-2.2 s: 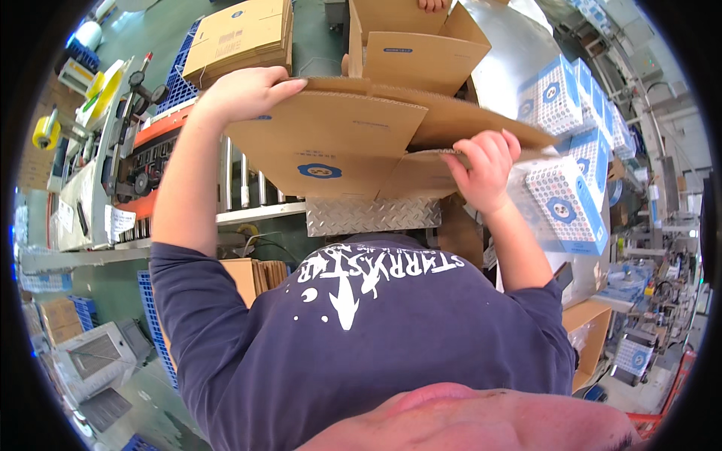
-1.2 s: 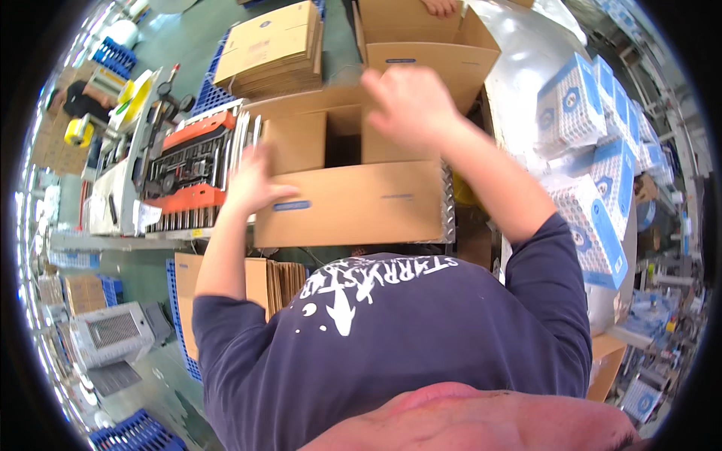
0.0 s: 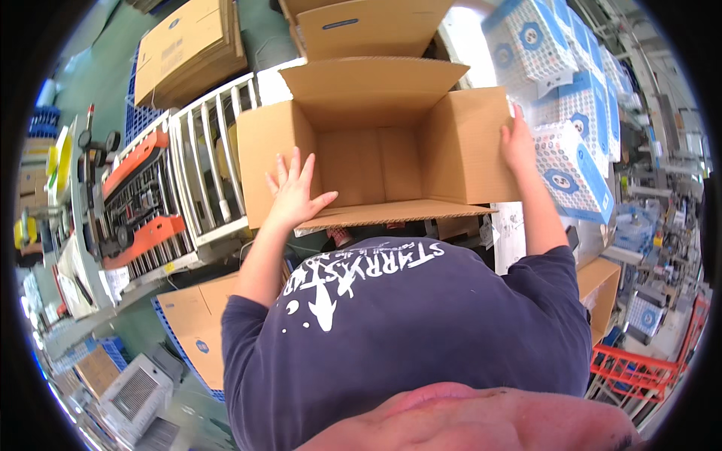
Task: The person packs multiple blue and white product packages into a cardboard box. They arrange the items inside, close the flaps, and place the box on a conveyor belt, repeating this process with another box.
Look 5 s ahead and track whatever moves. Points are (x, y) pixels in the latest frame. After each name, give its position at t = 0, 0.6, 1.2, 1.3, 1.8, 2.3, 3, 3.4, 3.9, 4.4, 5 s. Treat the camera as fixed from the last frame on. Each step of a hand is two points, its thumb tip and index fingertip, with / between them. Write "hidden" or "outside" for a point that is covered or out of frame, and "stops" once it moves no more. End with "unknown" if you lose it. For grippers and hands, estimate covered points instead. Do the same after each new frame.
brown cardboard box: (372, 152) (363, 151) (318, 117) stops
bunch of three blue and white packages: (575, 147) (596, 148) (572, 131) (568, 146) (581, 143) (581, 124) (380, 162) (354, 158) (361, 171) (368, 164) (374, 163)
left hand: (323, 193)/(303, 159) (324, 197)/(300, 189) (550, 139)/(533, 108) (547, 151)/(537, 114) (548, 132)/(544, 87) (457, 35)/(468, 6) (368, 125)/(359, 119) (351, 184)/(351, 143) (333, 178)/(355, 152) (375, 183)/(380, 156) (382, 125)/(378, 113)
right hand: (507, 128)/(515, 103) (573, 163)/(577, 128) (584, 145)/(591, 128) (586, 176)/(589, 152) (594, 188)/(591, 162) (553, 207)/(550, 186) (551, 325)/(550, 328) (513, 319)/(512, 320) (522, 316)/(519, 318) (583, 211)/(578, 205) (569, 100)/(571, 93)

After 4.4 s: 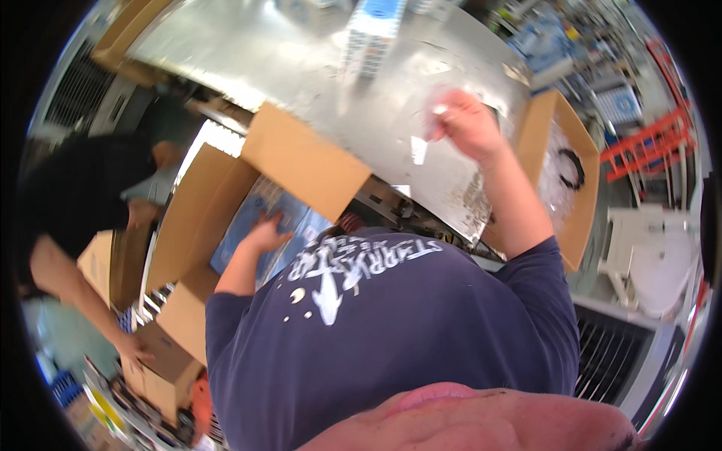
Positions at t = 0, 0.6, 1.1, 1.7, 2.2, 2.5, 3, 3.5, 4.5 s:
blue and white package: (375, 32) (370, 20) (326, 25) (326, 25) (326, 25) (326, 25) (361, 80) (269, 24) (280, 286)
blue and white package: hidden outside outside outside (358, 10) (358, 10) (402, 78) (374, 4) (227, 276)
blue and white package: hidden hidden outside outside outside outside (440, 68) outside (215, 250)
left hand: (290, 237)/(278, 212) (247, 201)/(240, 193) (310, 90)/(298, 71) (310, 85)/(297, 65) (307, 87)/(296, 67) (295, 94)/(284, 74) (343, 107)/(329, 99) (335, 119)/(312, 80) (255, 313)/(237, 287)
right hand: (441, 110)/(431, 110) (347, 21)/(347, 12) (354, 17)/(344, 1) outside outside (406, 1)/outside (456, 72)/(448, 62) (459, 13)/(425, 7) (324, 204)/(305, 198)

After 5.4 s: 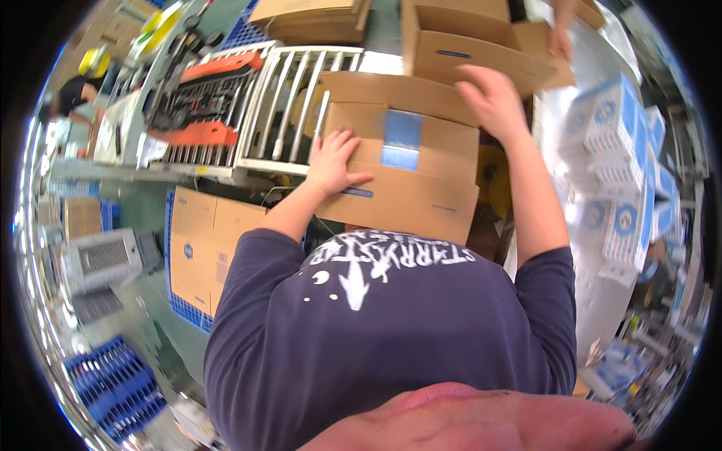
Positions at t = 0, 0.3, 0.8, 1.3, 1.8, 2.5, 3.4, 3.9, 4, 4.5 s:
brown cardboard box: (400, 163) (410, 173) (296, 96) (262, 79) hidden hidden hidden hidden hidden hidden
brown cardboard box: (211, 248) (211, 248) (211, 248) (211, 248) (221, 254) (171, 280) (306, 147) (336, 121) (361, 128) (375, 136)
left hand: (366, 178)/(355, 137) (348, 136)/(344, 120) (265, 70)/(256, 56) (216, 62)/(213, 61) (271, 234)/(261, 207) (157, 281)/(152, 270) (254, 67)/(249, 56) (261, 114)/(247, 106) (272, 195)/(277, 145) (317, 135)/(310, 76)
right hand: (464, 83)/(463, 69) (470, 162)/(477, 149) (306, 77)/(328, 65) (245, 56)/(259, 41) (358, 189)/(367, 186) (373, 231)/(373, 218) (420, 172)/(425, 163) (301, 201)/(343, 186) (321, 181)/(336, 174) (410, 79)/(425, 54)

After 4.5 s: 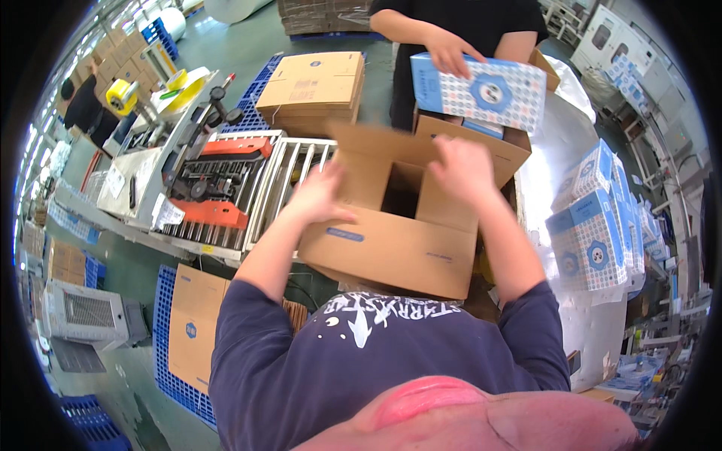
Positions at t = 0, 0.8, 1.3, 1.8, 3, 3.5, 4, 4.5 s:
brown cardboard box: (395, 220) (378, 210) (427, 248) (417, 233) (424, 220) stops
bunch of three blue and white packages: (592, 231) (592, 231) (592, 231) (609, 238) (587, 275) (592, 214) (581, 204) (574, 292)
left hand: (348, 218)/(341, 167) (310, 199)/(320, 188) (358, 249)/(357, 217) (378, 250)/(360, 223) (571, 253)/(568, 238) (523, 235)/(536, 226) (516, 239)/(530, 223) (547, 280)/(541, 255)
right hand: (429, 171)/(437, 150) (484, 227)/(462, 214) (511, 275)/(517, 260) (597, 225)/(597, 219) (606, 299)/(608, 286) (581, 291)/(602, 267) (608, 259)/(657, 246) (588, 301)/(601, 287)

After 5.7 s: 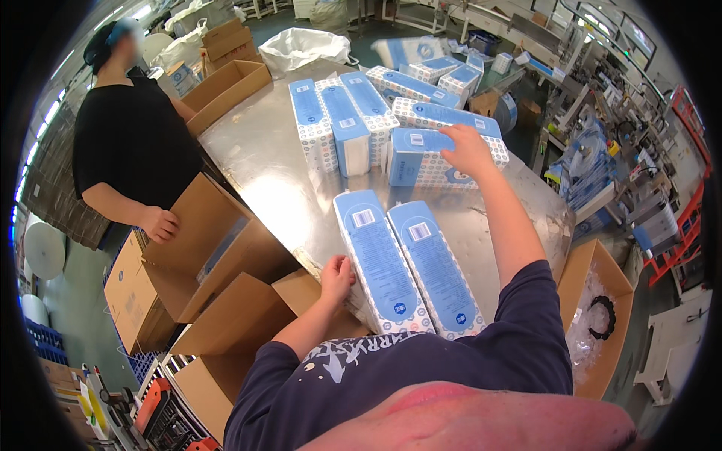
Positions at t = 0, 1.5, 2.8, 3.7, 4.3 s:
bunch of three blue and white packages: (412, 268) (387, 267) (280, 368) (317, 355) (321, 364)
small clear plastic bag: hidden hidden hidden (576, 339) (312, 341)
left hand: (348, 259)/(349, 258) (353, 337)/(353, 306) (314, 378)/(300, 349) (313, 388)/(307, 349) (307, 365)/(305, 338)
right hand: (445, 153)/(443, 131) (455, 319)/(457, 269) (525, 345)/(523, 340) (572, 342)/(577, 333) (311, 341)/(304, 317)

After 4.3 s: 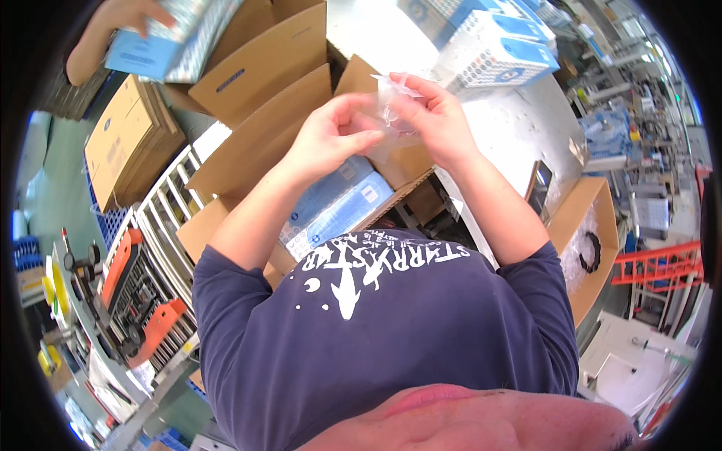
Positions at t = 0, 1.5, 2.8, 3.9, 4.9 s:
brown cardboard box: (310, 180) (310, 180) (310, 180) (310, 180) (301, 164)
bunch of three blue and white packages: (496, 47) (504, 51) (469, 83) (350, 121) (294, 206)
left hand: (377, 135)/(374, 110) (486, 35)/(474, 17) (452, 40)/(443, 48) (250, 57)/(238, 54) (276, 219)/(250, 183)
right hand: (398, 101)/(389, 80) (584, 241)/(592, 233) (536, 129)/(525, 126) (457, 226)/(432, 206) (313, 122)/(324, 90)

